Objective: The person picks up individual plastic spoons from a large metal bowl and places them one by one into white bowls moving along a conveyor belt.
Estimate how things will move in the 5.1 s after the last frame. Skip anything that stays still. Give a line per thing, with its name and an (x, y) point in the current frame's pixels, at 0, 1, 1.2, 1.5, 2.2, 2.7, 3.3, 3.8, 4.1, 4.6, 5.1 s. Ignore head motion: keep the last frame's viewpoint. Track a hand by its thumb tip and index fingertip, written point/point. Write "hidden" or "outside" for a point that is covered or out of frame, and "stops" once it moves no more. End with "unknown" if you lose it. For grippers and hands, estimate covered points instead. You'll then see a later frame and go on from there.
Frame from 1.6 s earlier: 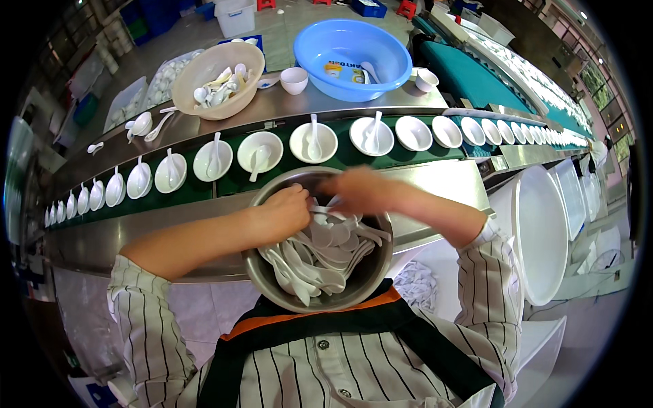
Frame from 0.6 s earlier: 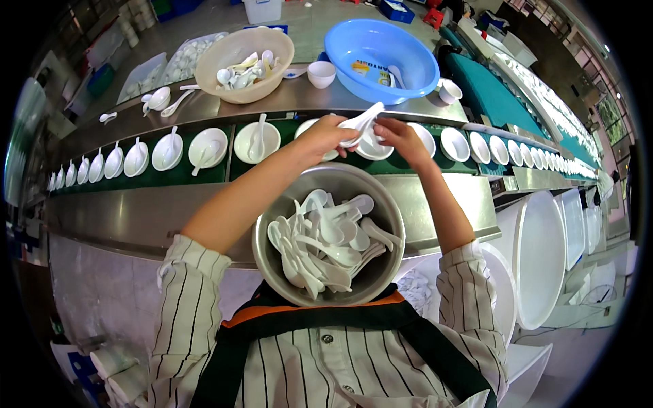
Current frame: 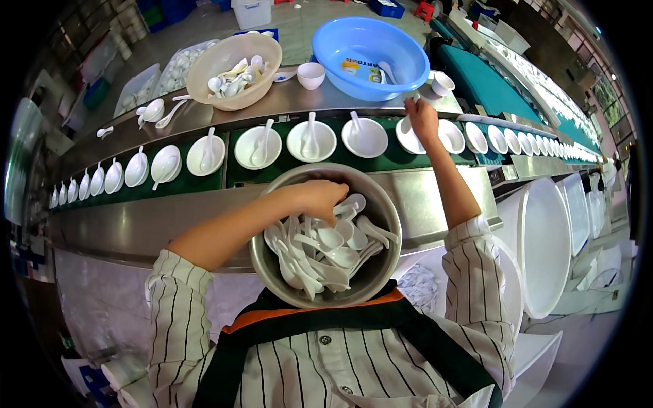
white plastic spoon: (416, 98) (356, 135) (356, 135) (356, 135) (356, 135) (356, 135) (356, 135) (356, 135) hidden hidden hidden
white plastic spoon: hidden (360, 171) (377, 129) (370, 139) (370, 139) (370, 139) (370, 139) (370, 139) (370, 139) (370, 139) hidden
white plastic spoon: hidden hidden (388, 124) (394, 122) (354, 133) stops
white plastic spoon: hidden hidden (334, 198) (349, 177) (404, 126) (198, 121) stops
white plastic spoon: hidden hidden hidden hidden hidden (362, 143) (240, 111) stops
white plastic spoon: hidden hidden hidden hidden hidden hidden (350, 198) (342, 177) (335, 140) (345, 98) (335, 120)
white plastic spoon: hidden hidden hidden hidden hidden hidden hidden (383, 208) (370, 104) (285, 122) (285, 122)
left hand: (331, 222)/(336, 206) (318, 218)/(314, 211) (323, 198)/(320, 193) (331, 175)/(336, 172) (346, 218)/(345, 209) (362, 142)/(358, 140) (340, 213)/(343, 201) (339, 180)/(343, 174) (332, 133)/(333, 132) (338, 93)/(333, 92) (325, 214)/(325, 207)
right hand: (405, 100)/(411, 110) (383, 164)/(380, 164) (398, 132)/(399, 134) (398, 128)/(401, 129) (407, 132)/(408, 126) (358, 164)/(357, 157) (380, 170)/(383, 157) (403, 222)/(405, 217) (391, 98)/(389, 95) (342, 106)/(340, 108) (373, 117)/(381, 114)

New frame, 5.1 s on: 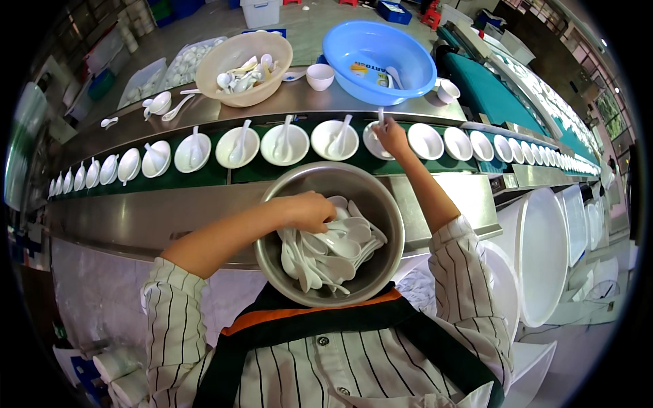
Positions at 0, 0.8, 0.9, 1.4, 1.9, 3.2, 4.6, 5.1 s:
white plastic spoon: (382, 120) (385, 126) (374, 132) (332, 134) (332, 134) hidden hidden hidden
white plastic spoon: hidden hidden hidden (366, 203) (350, 133) (350, 133) hidden hidden
white plastic spoon: hidden hidden hidden hidden (376, 119) (305, 138) hidden hidden
bunch of white plastic spoons: hidden hidden hidden (318, 211) (304, 170) (410, 125) (409, 123) (417, 103)
left hand: (322, 230)/(323, 223) (306, 251)/(327, 226) (307, 253)/(323, 231) (321, 229)/(317, 203) (326, 147)/(320, 151) (314, 225)/(322, 203) (349, 195)/(347, 179) (329, 220)/(339, 205)
right hand: (373, 126)/(382, 123) (380, 129)/(385, 124) (377, 132)/(383, 124) (356, 205)/(357, 194) (374, 109)/(380, 112) (404, 129)/(412, 131) (396, 128)/(410, 128) (409, 112)/(419, 118)

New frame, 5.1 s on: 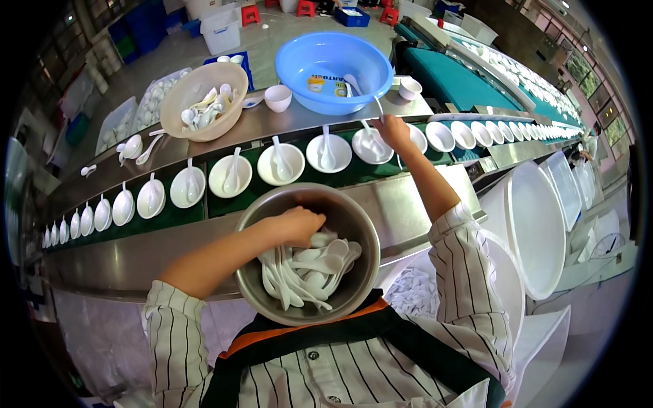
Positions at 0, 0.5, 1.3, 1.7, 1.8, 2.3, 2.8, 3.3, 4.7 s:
bunch of white plastic spoons: (380, 108) (424, 103) (370, 105) (392, 123) (395, 141) hidden hidden hidden hidden
white plastic spoon: hidden (327, 223) (327, 140) (303, 151) (303, 151) (303, 151) (303, 151) hidden hidden
white plastic spoon: hidden hidden hidden hidden hidden (331, 246) (364, 143) (207, 180) (207, 180)
bunch of white plastic spoons: hidden hidden hidden hidden hidden (311, 260) (328, 248) (341, 128) (378, 113)
left hand: (308, 244)/(315, 228) (319, 235)/(317, 228) (337, 148)/(337, 141) (271, 274)/(294, 250) (274, 272)/(291, 253) (296, 265)/(302, 252) (313, 248)/(313, 241) (312, 161)/(304, 137) (301, 165)/(307, 179)
right hand: (373, 119)/(385, 123) (407, 98)/(410, 109) (369, 119)/(371, 114) (357, 146)/(360, 127) (329, 208)/(318, 176) (351, 248)/(337, 237) (370, 143)/(371, 138) (344, 145)/(345, 140) (366, 127)/(375, 121)

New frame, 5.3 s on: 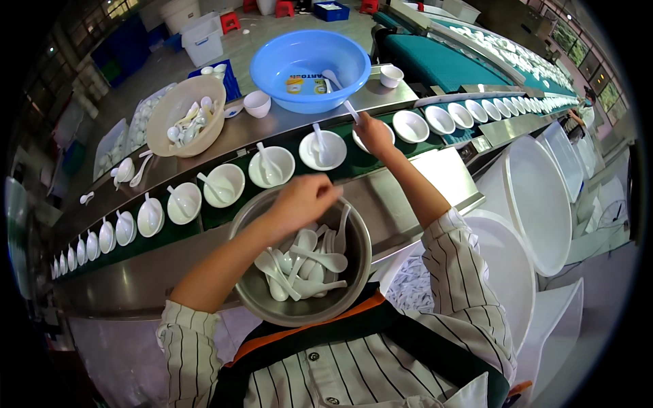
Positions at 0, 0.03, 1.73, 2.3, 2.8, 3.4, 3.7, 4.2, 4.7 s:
white plastic spoon: hidden hidden (298, 242) (287, 177) (312, 145) (223, 189) stops
white plastic spoon: hidden hidden hidden (315, 142) (276, 163) (276, 163) hidden hidden hidden
white plastic spoon: hidden hidden hidden hidden hidden (282, 252) (218, 177) (195, 180) (251, 165)
bunch of white plastic spoons: hidden hidden hidden hidden hidden hidden (312, 216) (322, 153) (317, 143)
left hand: (340, 194)/(329, 194) (342, 206)/(332, 204) (282, 233)/(289, 224) (284, 169)/(283, 164) (295, 248)/(292, 224) (275, 256)/(270, 247) (218, 188)/(213, 178) (196, 184)/(189, 186) (252, 166)/(241, 167)
right hand: (353, 126)/(360, 121) (354, 131)/(361, 124) (324, 246)/(312, 239) (310, 133)/(317, 120) (315, 147)/(321, 139) (341, 244)/(323, 231) (330, 212)/(322, 208) (326, 150)/(338, 151) (319, 153)/(319, 144)

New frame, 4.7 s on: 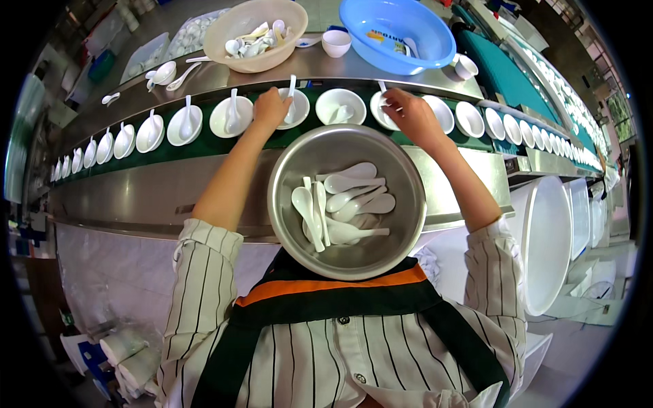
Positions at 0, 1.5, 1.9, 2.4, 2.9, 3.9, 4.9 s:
bunch of white plastic spoons: hidden (350, 152) (352, 129) (347, 97) (377, 107) hidden hidden
white plastic spoon: hidden hidden hidden hidden hidden (329, 220) (338, 103)
white plastic spoon: hidden hidden hidden hidden hidden (353, 195) (412, 98)
left hand: (293, 100)/(278, 99) (364, 149)/(362, 151) (365, 117)/(360, 125) (348, 73)/(355, 83) (377, 82)/(381, 91) (326, 222)/(328, 212) (339, 96)/(323, 90)
right hand: (385, 110)/(386, 101) (372, 102)/(373, 97) (402, 116)/(394, 111) (389, 112)/(392, 102) (421, 110)/(421, 104) (359, 184)/(354, 175) (423, 89)/(419, 85)

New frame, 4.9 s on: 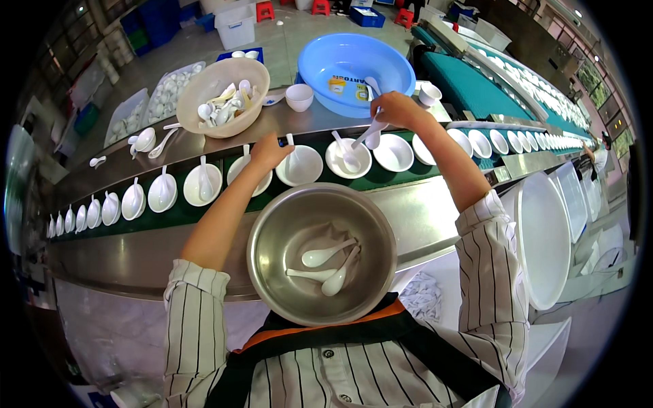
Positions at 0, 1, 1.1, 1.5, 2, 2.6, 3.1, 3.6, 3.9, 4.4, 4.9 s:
large metal bowl: (321, 254) (321, 254) (321, 254) (321, 254) (321, 254) (321, 254) (445, 231) (417, 276) (432, 266) (399, 294) (378, 315)
white plastic spoon: (292, 155) (259, 165) (259, 165) (259, 165) hidden hidden hidden hidden hidden hidden hidden
white plastic spoon: (371, 133) (386, 149) (386, 149) (386, 149) hidden hidden hidden hidden hidden hidden hidden
white plastic spoon: (340, 273) (365, 266) (384, 245) (437, 143) hidden hidden hidden hidden hidden hidden hidden
white plastic spoon: (325, 253) (376, 235) (383, 232) (404, 224) (414, 134) (429, 143) hidden hidden hidden hidden hidden
white plastic spoon: (312, 274) (376, 251) (386, 247) (412, 235) (442, 140) (466, 147) (466, 147) hidden hidden hidden hidden
left hand: (291, 147)/(275, 143) (332, 266)/(336, 261) (344, 263)/(348, 257) (404, 235)/(402, 231) (424, 127)/(424, 138) (424, 134)/(410, 125) (422, 235)/(421, 230) (422, 269)/(425, 255) (428, 266)/(439, 256) (406, 292)/(416, 289) (392, 303)/(389, 303)
right hand: (381, 120)/(376, 116) (381, 243)/(376, 243) (403, 226)/(394, 226) (436, 129)/(436, 130) (452, 145)/(445, 149) (469, 165)/(469, 153) (486, 259)/(478, 251) (418, 331)/(412, 339) (427, 335)/(432, 339) (388, 318)/(381, 318) (403, 314)/(400, 317)

